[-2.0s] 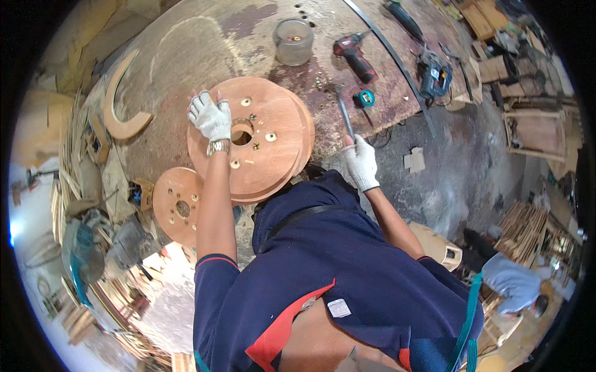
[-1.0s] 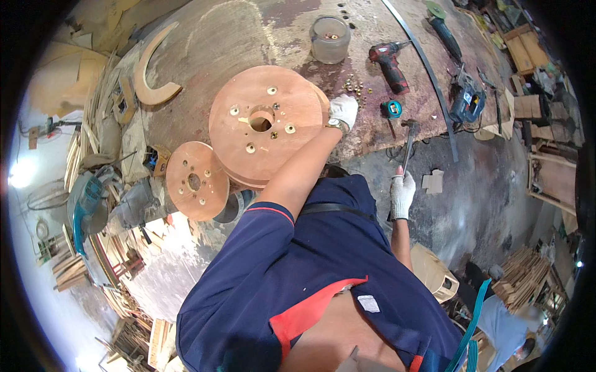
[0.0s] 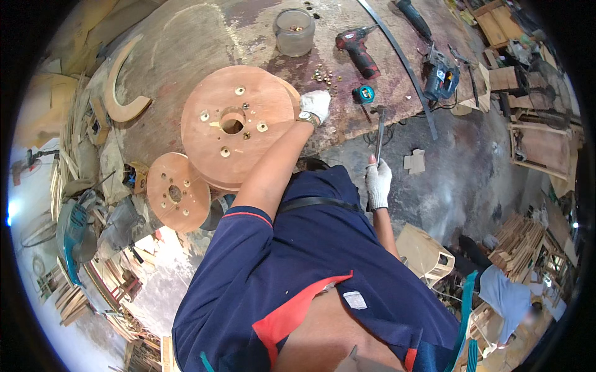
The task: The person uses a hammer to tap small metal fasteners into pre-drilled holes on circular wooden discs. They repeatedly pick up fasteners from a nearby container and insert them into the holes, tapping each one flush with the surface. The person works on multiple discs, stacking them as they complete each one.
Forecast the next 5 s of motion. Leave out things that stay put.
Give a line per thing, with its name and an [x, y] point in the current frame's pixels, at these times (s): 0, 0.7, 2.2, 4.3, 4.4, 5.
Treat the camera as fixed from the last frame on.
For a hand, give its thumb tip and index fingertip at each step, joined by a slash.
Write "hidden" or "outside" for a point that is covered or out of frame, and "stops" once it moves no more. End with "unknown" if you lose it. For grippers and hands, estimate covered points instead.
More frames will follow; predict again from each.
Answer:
claw hammer: [380, 136] [374, 124] [343, 104] [252, 105] [236, 111] [260, 39]
left hand: [324, 107]/[321, 100] [328, 110]/[327, 99] [216, 110]/[215, 109] [212, 102]/[198, 96] [211, 103]/[197, 97] [205, 101]/[193, 97]
right hand: [371, 155]/[368, 167] [366, 147]/[365, 158] [340, 129]/[344, 139] [270, 126]/[276, 127] [261, 126]/[269, 123] [252, 115]/[256, 110]

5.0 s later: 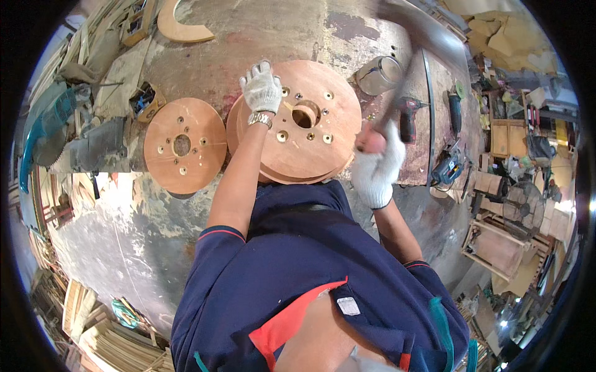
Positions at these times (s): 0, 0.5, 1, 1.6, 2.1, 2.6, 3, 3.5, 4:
claw hammer: [402, 84] [362, 140] [363, 180] [362, 178] [366, 176] [363, 189] [368, 186] [374, 152] [346, 131]
small brass insert fastener: hidden hidden hidden hidden hidden hidden [388, 155] [278, 119] hidden
left hand: [275, 77]/[266, 66] [278, 71]/[264, 59] [368, 141]/[368, 134] [364, 142]/[366, 132] [365, 148]/[368, 138] [368, 157]/[371, 147] [385, 158]/[381, 152] [281, 122]/[276, 120] [280, 131]/[283, 122]
right hand: [353, 130]/[352, 127] [361, 167]/[359, 174] [360, 196]/[354, 203] [360, 195]/[353, 202] [361, 193]/[354, 200] [360, 205]/[351, 212] [363, 202]/[354, 212] [368, 175]/[362, 181] [347, 157]/[341, 168]

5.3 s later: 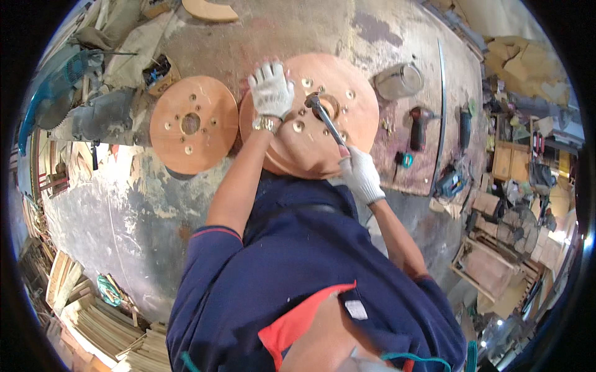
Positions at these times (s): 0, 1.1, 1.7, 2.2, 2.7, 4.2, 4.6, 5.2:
claw hammer: [328, 123] [462, 134] [329, 130] [333, 113] [346, 128] [347, 99] [335, 97] [322, 99]
round wooden disc with holes: [325, 109] [325, 109] [325, 109] [325, 109] [325, 109] [292, 116] [215, 123] [190, 119]
small brass insert fastener: [321, 89] [321, 89] [321, 89] hidden hidden [277, 100] hidden hidden
small brass insert fastener: [302, 112] [302, 112] [302, 112] [302, 112] [302, 112] [273, 130] hidden hidden
left hand: [286, 72]/[273, 57] [280, 76]/[272, 64] [283, 72]/[275, 58] [280, 76]/[271, 61] [281, 73]/[272, 65] [237, 113]/[231, 115] [179, 164]/[188, 156] [178, 159]/[183, 151]
right hand: [341, 145]/[342, 145] [366, 144]/[371, 145] [341, 152]/[347, 153] [347, 143]/[352, 144] [343, 154]/[349, 153] [344, 125]/[346, 127] [332, 123]/[333, 114] [322, 127]/[324, 124]

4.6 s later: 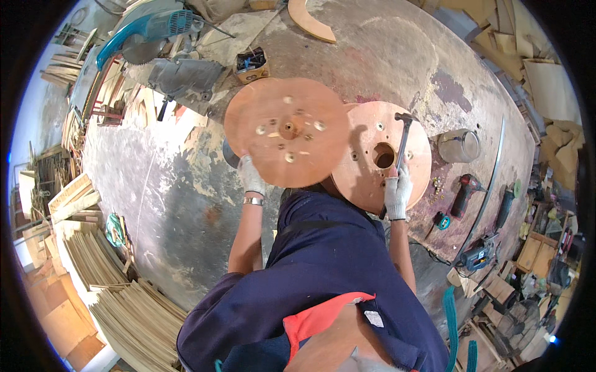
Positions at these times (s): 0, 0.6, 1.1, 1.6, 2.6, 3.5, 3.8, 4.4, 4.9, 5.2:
claw hammer: [402, 145] [391, 143] [433, 193] [418, 249] [429, 220] [415, 192] [439, 165] [504, 229] [484, 275] [456, 171]
round wooden disc with holes: [290, 128] [265, 116] stops
left hand: [244, 150]/[254, 147] [242, 146]/[249, 142] [331, 135]/[318, 117] [425, 198]/[426, 193] [398, 159]/[399, 156] [385, 176]/[392, 164] [388, 122]/[388, 105] [387, 115]/[385, 96] [387, 114]/[384, 98] [384, 113]/[380, 99]
right hand: [392, 168]/[395, 160] [383, 168]/[385, 167] [414, 198]/[407, 196] [404, 249]/[394, 252] [411, 228]/[404, 233] [400, 215]/[402, 213] [428, 199]/[426, 194] [458, 215]/[445, 210] [438, 218]/[441, 217] [432, 200]/[434, 202]

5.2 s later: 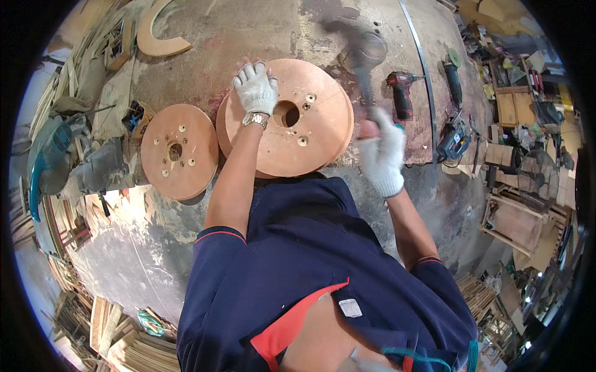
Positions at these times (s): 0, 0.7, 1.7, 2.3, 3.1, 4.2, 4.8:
claw hammer: [364, 82] [369, 158] [391, 169] [365, 137] [342, 123] [427, 70] [326, 106]
small brass insert fastener: hidden hidden [367, 107] [275, 93] hidden [284, 95] [284, 95]
left hand: [271, 73]/[260, 64] [339, 100]/[337, 90] [361, 109]/[360, 105] [272, 103]/[272, 96] [284, 116]/[283, 104] [258, 82]/[243, 65] [261, 79]/[247, 64]
right hand: [356, 126]/[362, 125] [362, 178]/[359, 184] [381, 185]/[374, 194] [361, 158]/[360, 163] [343, 150]/[343, 155] [343, 103]/[344, 98] [332, 133]/[338, 134]

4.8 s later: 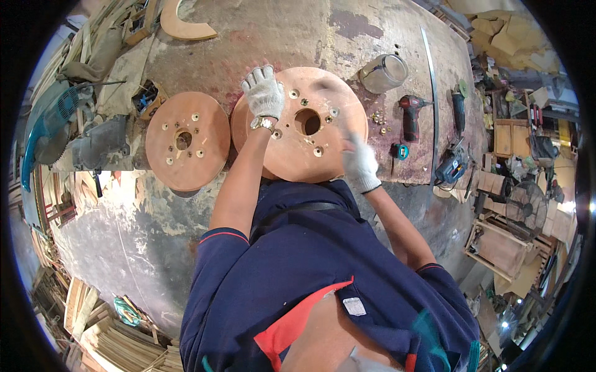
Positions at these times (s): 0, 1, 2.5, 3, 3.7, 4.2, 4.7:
left hand: [277, 81]/[266, 63] [315, 143]/[324, 129] [306, 175]/[316, 165] [316, 180]/[326, 172] [306, 180]/[319, 164] [301, 111]/[295, 98] [280, 127]/[277, 122]
right hand: [343, 143]/[348, 144] [325, 154]/[331, 144] [309, 170]/[300, 153] [302, 175]/[290, 166] [286, 151]/[291, 143] [378, 134]/[386, 131] [382, 123]/[385, 123]

